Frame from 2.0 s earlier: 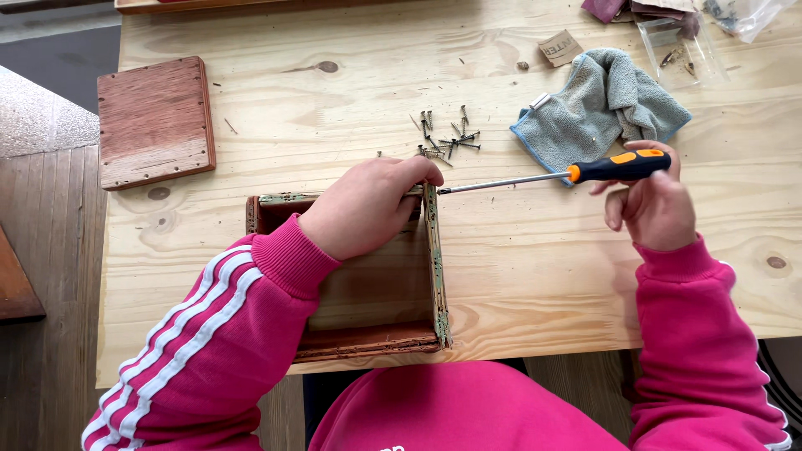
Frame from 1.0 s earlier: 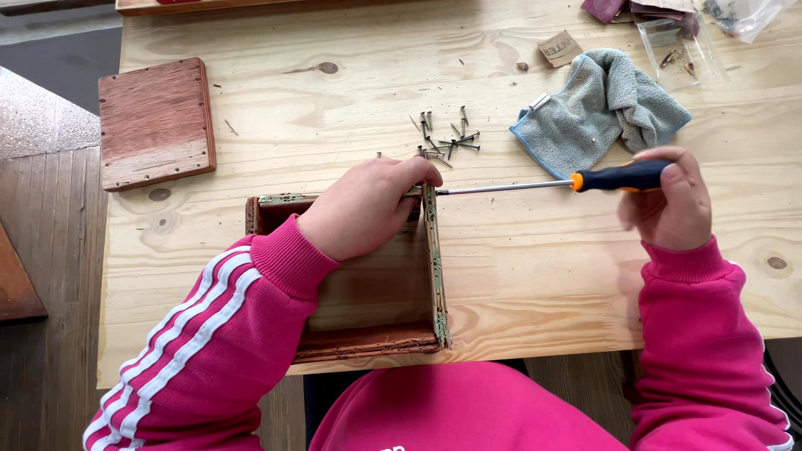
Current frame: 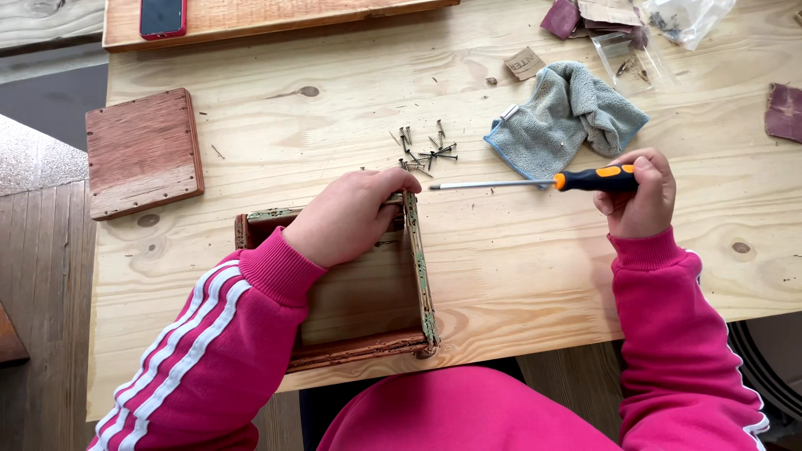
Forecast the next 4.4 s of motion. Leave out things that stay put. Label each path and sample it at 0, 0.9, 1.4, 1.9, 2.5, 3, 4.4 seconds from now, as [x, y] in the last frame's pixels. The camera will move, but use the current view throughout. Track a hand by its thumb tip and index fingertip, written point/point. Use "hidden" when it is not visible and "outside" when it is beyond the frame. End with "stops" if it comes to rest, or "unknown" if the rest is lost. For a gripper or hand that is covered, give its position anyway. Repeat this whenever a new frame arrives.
screwdriver with black and orange handle: [559, 182] [549, 189] [551, 185] [542, 185] [536, 204] stops
open wooden box frame: [338, 282] [339, 280] [338, 280] [337, 281] [334, 280] [341, 283] [378, 258]
right hand: [637, 159]/[621, 170] [627, 167]/[611, 174] [631, 169]/[620, 155] [621, 163]/[601, 161] [595, 175]/[585, 179] [499, 166]/[498, 160] [439, 197]/[436, 199]

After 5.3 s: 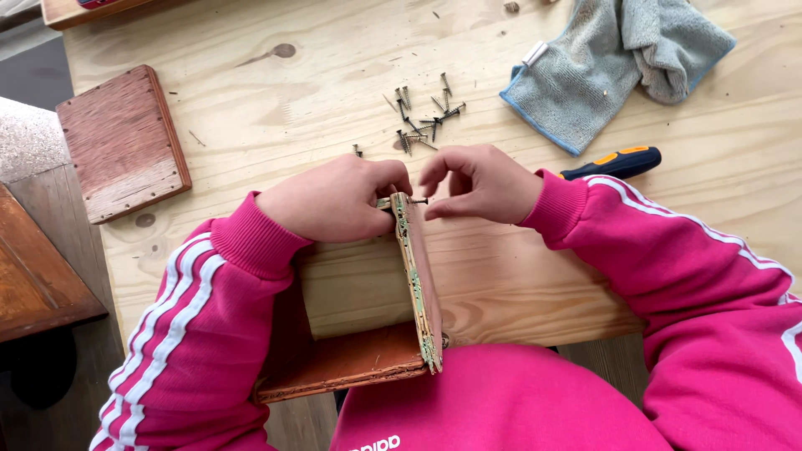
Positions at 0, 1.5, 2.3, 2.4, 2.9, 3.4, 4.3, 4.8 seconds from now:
screwdriver with black and orange handle: [564, 177] [564, 177] [583, 165] [580, 165] [575, 170] [573, 169] [574, 165] [567, 165]
left hand: [382, 216]/[403, 197] [383, 215]/[400, 197] [374, 212]/[415, 200] [377, 213]/[417, 200] [374, 214]/[412, 200] [380, 220]/[421, 208] stops
right hand: [424, 212]/[419, 185] [521, 181]/[524, 132] [631, 173]/[636, 137] [630, 174]/[635, 138] [623, 177]/[626, 142] [623, 176]/[628, 141] [620, 173]/[633, 135] [622, 150]/[635, 131]

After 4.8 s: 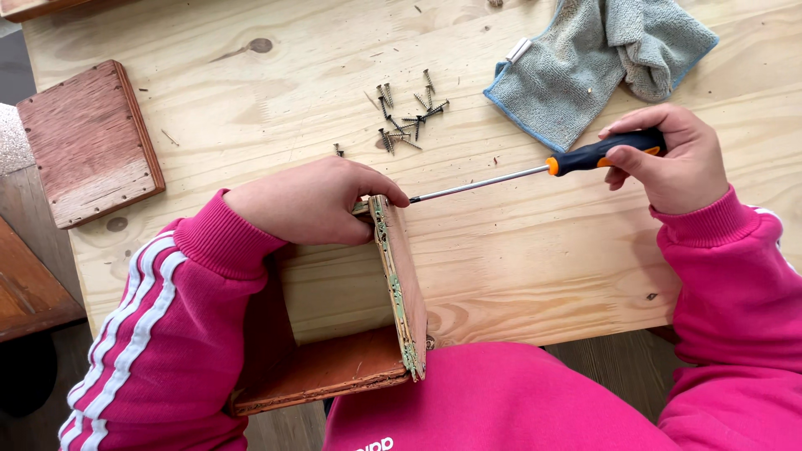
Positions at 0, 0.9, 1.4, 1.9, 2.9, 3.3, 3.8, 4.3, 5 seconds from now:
right hand: [607, 151]/[620, 131] [675, 118]/[639, 131] [636, 145]/[634, 123] [649, 118]/[638, 154] [632, 146]/[628, 125] [630, 150]/[629, 131] [633, 131]/[621, 135] [644, 143]/[630, 123] [653, 140]/[634, 150]

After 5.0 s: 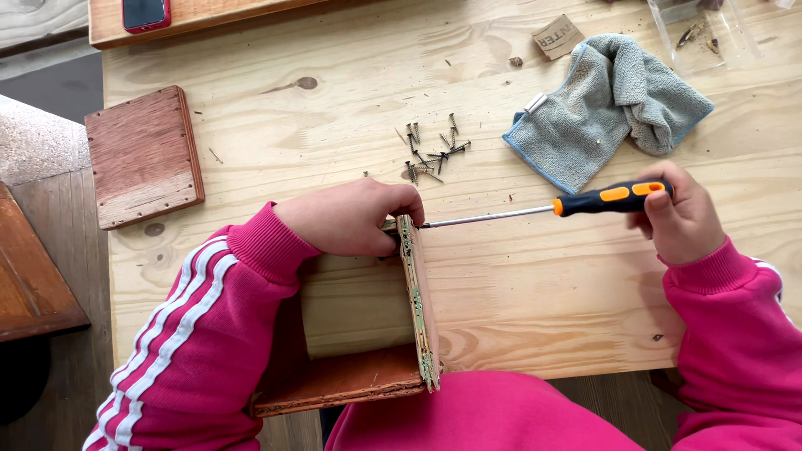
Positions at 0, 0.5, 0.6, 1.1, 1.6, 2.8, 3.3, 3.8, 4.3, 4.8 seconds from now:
screwdriver with black and orange handle: [558, 207] [558, 204] [557, 210] [554, 202] [555, 201] [563, 226] stops
open wooden box frame: [346, 313] [346, 312] [346, 312] [346, 309] [341, 312] [337, 311] [338, 315] [349, 310] [363, 306] [362, 306]
small metal screw: hidden hidden hidden hidden hidden hidden [454, 154] [434, 188] [415, 223] [416, 222]
left hand: [383, 242]/[418, 225] [384, 240]/[419, 223] [383, 240]/[415, 215] [396, 242]/[419, 205] [393, 241]/[406, 229] [398, 242]/[415, 226] [399, 246]/[416, 231] [396, 239]/[422, 223] [405, 237]/[430, 222] [408, 241]/[431, 220]
right hand: [657, 186]/[640, 194] [643, 201]/[645, 177] [644, 185]/[638, 188] [642, 178]/[625, 181] [610, 214]/[632, 174] [517, 196]/[514, 177] [461, 158]/[467, 149] [471, 135]/[473, 139] [441, 219]/[438, 229] [426, 224]/[427, 219]

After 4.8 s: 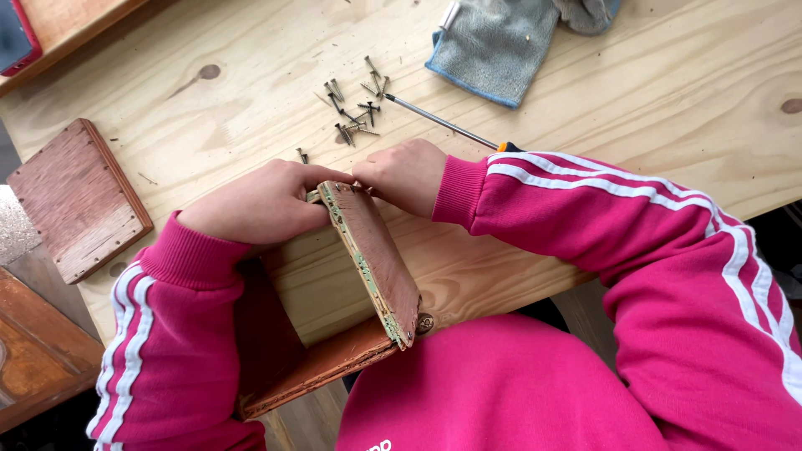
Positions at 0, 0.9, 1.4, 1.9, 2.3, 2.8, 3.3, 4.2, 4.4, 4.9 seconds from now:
screwdriver with black and orange handle: [503, 148] [503, 148] [496, 133] [484, 136] [485, 136] [485, 136] [482, 142] [480, 139] stops
left hand: [333, 213]/[359, 183] [334, 219]/[358, 186] [322, 213]/[355, 191] [322, 216]/[353, 195] [322, 216]/[355, 194] [321, 216]/[354, 194] [323, 216]/[354, 195] [328, 210]/[350, 188] [331, 210]/[352, 186] [331, 223]/[347, 202]
right hand: [371, 187]/[370, 181] [396, 176]/[378, 147] [536, 136]/[511, 111] [522, 133]/[498, 113] [521, 133]/[498, 112] [517, 131]/[499, 111] [519, 140]/[496, 120] [484, 145]/[472, 113] [391, 162]/[379, 151] [363, 180]/[358, 175]

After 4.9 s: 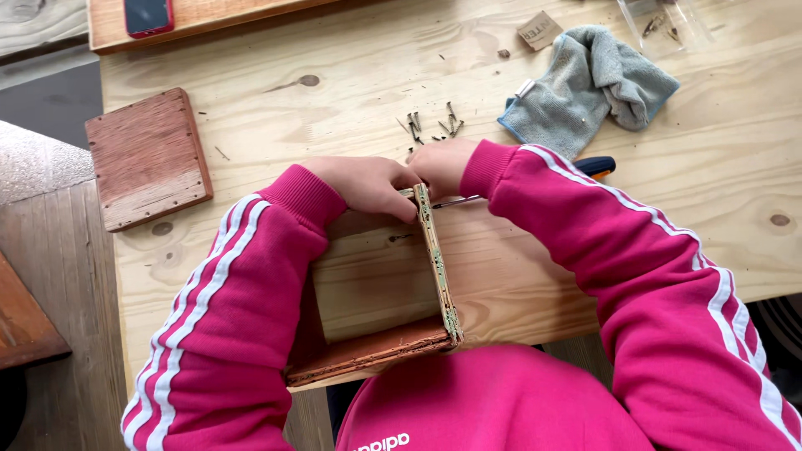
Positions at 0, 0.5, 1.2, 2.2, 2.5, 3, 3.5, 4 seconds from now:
open wooden box frame: [363, 282] [365, 277] [379, 272] [429, 259] [393, 263] [392, 262] [393, 260] [385, 265]
small metal screw: hidden [503, 166] [467, 195] [499, 312] [490, 312] [496, 309] [498, 314] [487, 322]
left hand: [420, 217]/[425, 207] [414, 216]/[430, 206] [416, 207]/[437, 195] [479, 344]/[459, 304] [460, 339]/[434, 332] stops
right hand: [429, 196]/[425, 191] [503, 172]/[484, 149] [455, 197]/[461, 198] [480, 316]/[480, 310] [475, 317]/[476, 312] [485, 316]/[485, 310] [476, 321]/[476, 309] [476, 321]/[485, 331]

